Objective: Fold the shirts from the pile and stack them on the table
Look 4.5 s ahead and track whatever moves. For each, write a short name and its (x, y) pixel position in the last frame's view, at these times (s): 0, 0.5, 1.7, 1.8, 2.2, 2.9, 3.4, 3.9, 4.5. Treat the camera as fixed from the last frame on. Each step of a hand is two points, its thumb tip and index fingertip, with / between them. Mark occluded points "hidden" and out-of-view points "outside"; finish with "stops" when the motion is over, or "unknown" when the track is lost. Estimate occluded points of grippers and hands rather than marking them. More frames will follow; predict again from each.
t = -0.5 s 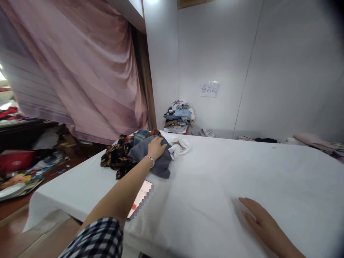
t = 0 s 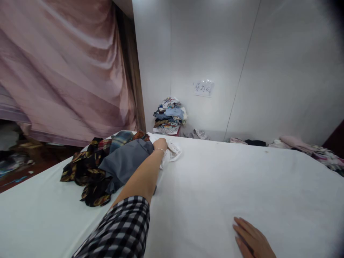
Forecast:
white checkered satin shirt: (170, 150) (207, 190) (219, 216) (217, 213) (219, 215) (225, 209) (241, 197) (269, 133) (230, 197)
left hand: (166, 142)/(167, 142) (236, 233)/(241, 231) (211, 206)/(201, 207) (209, 211)/(202, 208) (210, 216)/(214, 215) outside/(235, 234) (205, 202)/(207, 204) outside (227, 144)/(229, 134)
right hand: (237, 242)/(234, 226) (247, 235)/(243, 212) (255, 245)/(248, 224) (251, 248)/(240, 230) (241, 199)/(232, 185) (266, 162)/(261, 163) (314, 150)/(307, 152) unknown

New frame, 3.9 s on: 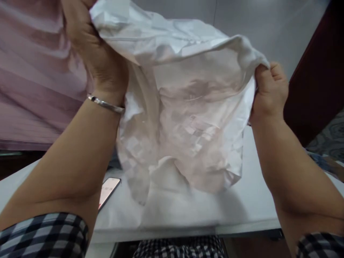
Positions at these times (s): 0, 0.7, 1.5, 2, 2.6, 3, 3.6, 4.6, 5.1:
white checkered satin shirt: (183, 104) (196, 161) (192, 159) (196, 162) (192, 161) (186, 171) (190, 162) (192, 167) (193, 171)
left hand: (105, 0)/outside (192, 125)/(194, 117) unknown
right hand: (256, 68)/(250, 76) (231, 137)/(233, 136) (226, 167)/(225, 159) (260, 158)/(260, 154) (234, 140)/(233, 138) (204, 142)/(204, 138) (224, 137)/(225, 133) unknown

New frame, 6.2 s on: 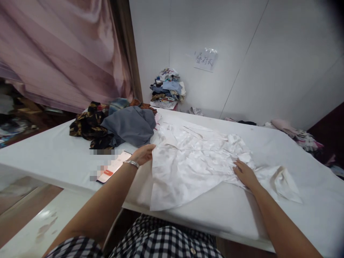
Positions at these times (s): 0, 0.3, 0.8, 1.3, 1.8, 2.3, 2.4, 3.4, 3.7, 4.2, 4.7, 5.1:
white checkered satin shirt: (196, 163) (195, 163) (201, 163) (200, 159) (201, 158) (193, 153) (192, 152) (196, 155) (197, 154) (195, 144) stops
left hand: (156, 148)/(155, 148) (150, 153)/(149, 154) (159, 153)/(160, 155) (162, 148)/(163, 147) (151, 148)/(153, 148) (170, 186)/(170, 181) (170, 206)/(174, 195) (150, 189)/(156, 192) (147, 175)/(153, 176) (161, 139)/(163, 137) unknown
right hand: (234, 167)/(232, 163) (233, 165)/(231, 162) (183, 152)/(181, 149) (167, 135)/(167, 138) (171, 152)/(167, 151) (245, 178)/(240, 173) (268, 188)/(261, 178) (317, 202)/(318, 198) (314, 183)/(321, 185) (244, 124)/(246, 121) unknown

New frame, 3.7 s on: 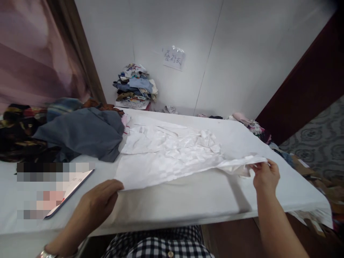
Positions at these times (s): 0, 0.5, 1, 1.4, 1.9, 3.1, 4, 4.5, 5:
white checkered satin shirt: (172, 154) (171, 144) (172, 145) (173, 145) (171, 152) (170, 150) (170, 149) (170, 150) hidden
left hand: (115, 190)/(123, 189) (132, 144)/(135, 142) unknown
right hand: (260, 159)/(264, 160) (212, 120)/(214, 117) unknown

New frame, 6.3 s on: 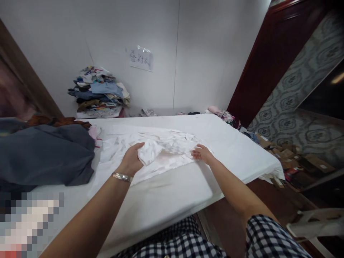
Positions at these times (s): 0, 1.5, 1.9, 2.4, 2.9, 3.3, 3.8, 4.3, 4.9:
white checkered satin shirt: (156, 152) (150, 156) (158, 155) (157, 154) (155, 156) (154, 154) (157, 155) (157, 164) (151, 170)
right hand: (194, 148)/(196, 144) (200, 154)/(198, 151) (195, 162)/(192, 160) (200, 155)/(197, 155) (202, 157)/(198, 152) (202, 158)/(195, 155) (208, 160)/(201, 158) unknown

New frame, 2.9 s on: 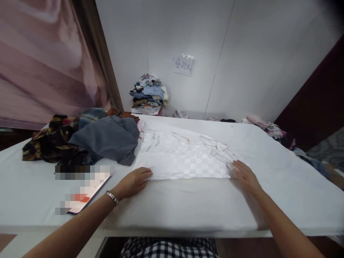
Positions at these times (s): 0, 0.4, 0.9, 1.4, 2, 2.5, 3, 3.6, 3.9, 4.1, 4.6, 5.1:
white checkered satin shirt: (184, 158) (183, 155) (185, 157) (184, 166) (176, 169) (179, 166) (185, 171) (188, 175) (186, 176) (186, 177) (189, 180) (191, 176)
left hand: (145, 180)/(153, 176) (145, 174)/(155, 172) (146, 175)/(151, 177) (143, 191)/(152, 187) (157, 144)/(158, 141) (157, 139)/(157, 140) (154, 140)/(154, 142) (151, 168)/(152, 171) (154, 168)/(154, 168) (170, 158)/(171, 157) (198, 161)/(196, 162) (199, 155)/(198, 159)
right hand: (234, 173)/(230, 166) (234, 174)/(225, 168) (242, 179)/(232, 174) unknown

